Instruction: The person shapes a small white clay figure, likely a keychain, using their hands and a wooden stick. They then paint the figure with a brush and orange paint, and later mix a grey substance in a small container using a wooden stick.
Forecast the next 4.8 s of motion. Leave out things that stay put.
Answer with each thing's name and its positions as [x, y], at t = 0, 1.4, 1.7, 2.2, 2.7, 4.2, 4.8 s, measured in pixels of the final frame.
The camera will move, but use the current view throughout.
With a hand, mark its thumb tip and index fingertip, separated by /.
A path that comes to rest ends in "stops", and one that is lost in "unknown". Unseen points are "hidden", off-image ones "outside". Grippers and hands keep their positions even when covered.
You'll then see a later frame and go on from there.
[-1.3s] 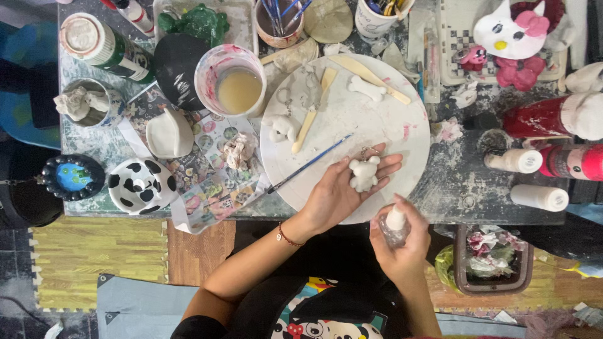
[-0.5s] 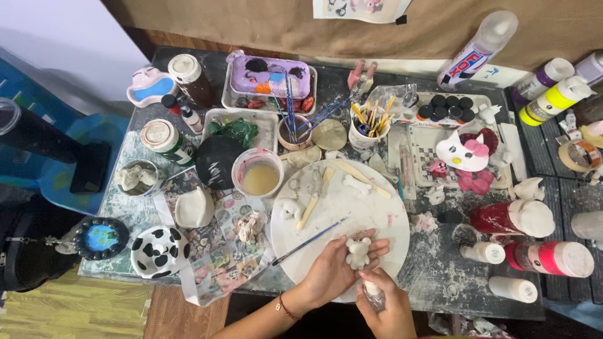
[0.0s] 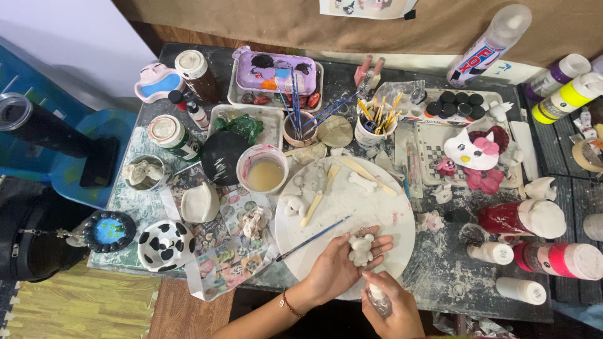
white clay bear keychain: [361, 250] [356, 246] [356, 249] [360, 253] [363, 259] [349, 265] [343, 266]
small clear spray bottle: [379, 298] [435, 277] stops
left hand: [348, 233]/[379, 228] [368, 268]/[364, 216] [358, 247]/[374, 228] [347, 234]/[377, 225] [358, 250]/[375, 231] [352, 244]/[372, 254] [347, 249]/[357, 272]
right hand: [363, 298]/[368, 272] [433, 274]/[475, 300] [376, 276]/[403, 281] [346, 264]/[374, 240] [368, 253]/[373, 240] [367, 283]/[377, 250] [345, 291]/[388, 262]

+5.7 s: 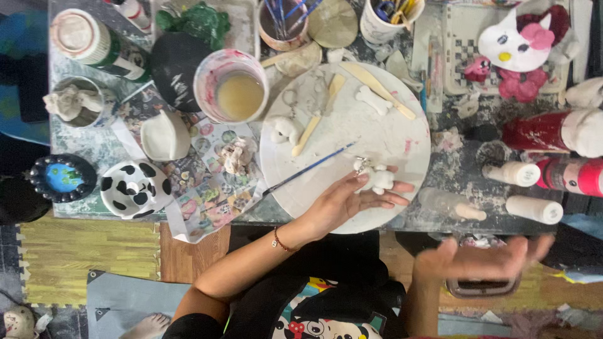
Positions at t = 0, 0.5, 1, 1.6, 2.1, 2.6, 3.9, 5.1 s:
white clay bear keychain: [378, 179] [368, 181] [369, 179] [371, 179] [372, 178] [368, 180] [335, 187] [297, 165]
small clear spray bottle: [450, 205] [427, 232] [396, 223] [407, 224] [400, 230] [463, 197] [460, 205] hidden
thin blue paintbrush: [309, 168] [309, 168] [309, 168] [309, 168] [309, 168] [309, 168] [312, 168] [306, 2]
left hand: [364, 173]/[394, 174] [358, 175]/[384, 164] [360, 172]/[384, 160] [358, 171]/[387, 160] [360, 172]/[387, 160] [374, 190]/[384, 160] [324, 200]/[343, 170] [280, 166]/[305, 146]
right hand: [449, 234]/[523, 236] [415, 234]/[463, 202] [376, 212]/[394, 193] [384, 218]/[397, 197] [380, 228]/[394, 209] [447, 190]/[508, 196] [351, 170]/[339, 152] outside

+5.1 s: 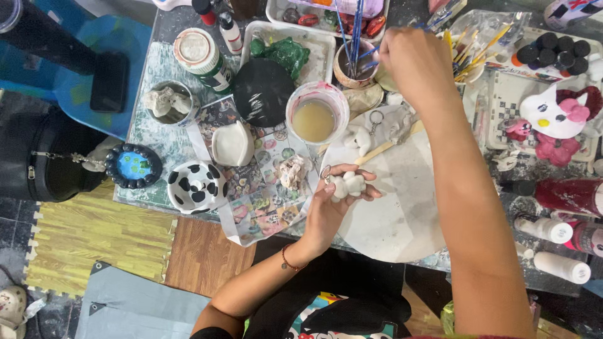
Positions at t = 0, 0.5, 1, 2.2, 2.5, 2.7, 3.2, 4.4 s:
white clay bear keychain: [347, 186] [346, 182] [349, 182] [359, 184] [362, 185] stops
blue flat paintbrush with orange bristles: hidden hidden [392, 28] [396, 37] [408, 34] [411, 40] [392, 42] [329, 116]
left hand: [332, 184]/[355, 170] [332, 181]/[355, 167] [337, 180]/[356, 167] [349, 181]/[366, 169] [352, 182]/[369, 170] stops
right hand: [388, 50]/[392, 49] [389, 55]/[397, 53] [409, 19]/[415, 0] [402, 12]/[406, 11] [440, 10]/[426, 14] [440, 16]/[429, 19] [393, 41]/[391, 45] [331, 123]/[335, 117]

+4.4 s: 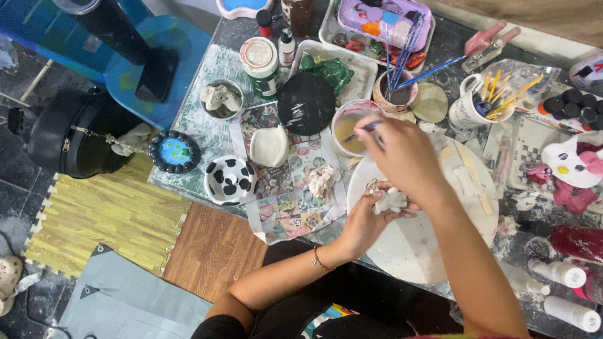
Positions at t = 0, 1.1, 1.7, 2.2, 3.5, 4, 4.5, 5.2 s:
white clay bear keychain: [390, 201] [391, 201] [391, 203] [411, 227] [421, 226] [425, 226] [421, 229] [419, 230]
blue flat paintbrush with orange bristles: [367, 129] [398, 121] [419, 119] [482, 296] [445, 302] [443, 307] [467, 298] [470, 305]
left hand: [380, 194]/[399, 186] [380, 196]/[401, 187] [382, 198]/[404, 186] [399, 213]/[429, 214] [414, 224]/[434, 217] [418, 224]/[436, 219] [417, 229]/[432, 220] [418, 237]/[431, 223]
right hand: [369, 135]/[372, 131] [386, 123]/[394, 118] [409, 121]/[423, 123] [477, 290]/[487, 283] [442, 294]/[454, 290] [442, 303]/[446, 307] [477, 288]/[472, 286] [463, 286]/[464, 290]

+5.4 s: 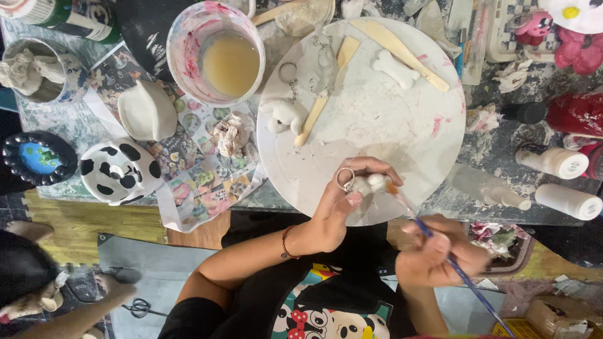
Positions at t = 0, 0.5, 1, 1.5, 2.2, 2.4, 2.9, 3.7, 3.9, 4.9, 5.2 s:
white clay bear keychain: [367, 185] [363, 173] [365, 171] [365, 170] [363, 169] [364, 169] [368, 178] [369, 179] [369, 179] [366, 175] [366, 174]
blue flat paintbrush with orange bristles: [448, 258] [424, 252] [425, 248] [429, 255] [424, 256] [423, 256] [455, 236] [421, 202] [420, 202] [412, 249] [408, 250]
left hand: [361, 192]/[384, 168] [349, 170]/[378, 154] [355, 178]/[378, 152] [356, 176]/[379, 152] [347, 168]/[376, 147] [348, 167]/[377, 147] [350, 166]/[384, 150] [353, 168]/[386, 162] [354, 169]/[388, 160] [352, 170]/[385, 158] [351, 170]/[384, 151]
right hand: [447, 245]/[446, 235] [410, 222]/[400, 223] [415, 221]/[404, 226] [420, 229]/[405, 229] [417, 237]/[418, 231] [408, 233]/[401, 231] [434, 221]/[440, 211] [390, 187]/[412, 195] [394, 186]/[411, 196] [415, 236]/[407, 216] [416, 238]/[401, 220]

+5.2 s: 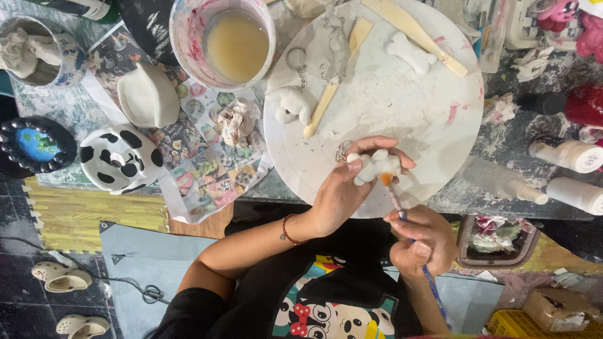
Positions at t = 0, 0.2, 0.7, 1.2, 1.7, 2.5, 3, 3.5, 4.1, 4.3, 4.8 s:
white clay bear keychain: [375, 167] [376, 168] [374, 165] [378, 165] [377, 166] [378, 172] [436, 100] [552, 65] [520, 85] [521, 93] [526, 91]
blue flat paintbrush with orange bristles: [416, 247] [417, 248] [434, 246] [440, 243] [439, 241] [436, 246] [574, 254] outside outside [586, 181] outside
left hand: [360, 162]/[395, 143] [360, 161]/[396, 144] [363, 173]/[391, 145] [367, 173]/[393, 150] [366, 175]/[394, 148] [370, 176]/[403, 160] [416, 85]/[470, 69] [544, 17]/outside outside outside outside
right hand: [425, 234]/[409, 215] [425, 236]/[406, 219] [453, 235]/[438, 221] [460, 229]/[441, 215] [445, 228]/[426, 213] [446, 234]/[433, 216] [567, 249]/[565, 217] outside outside/[602, 169] outside outside

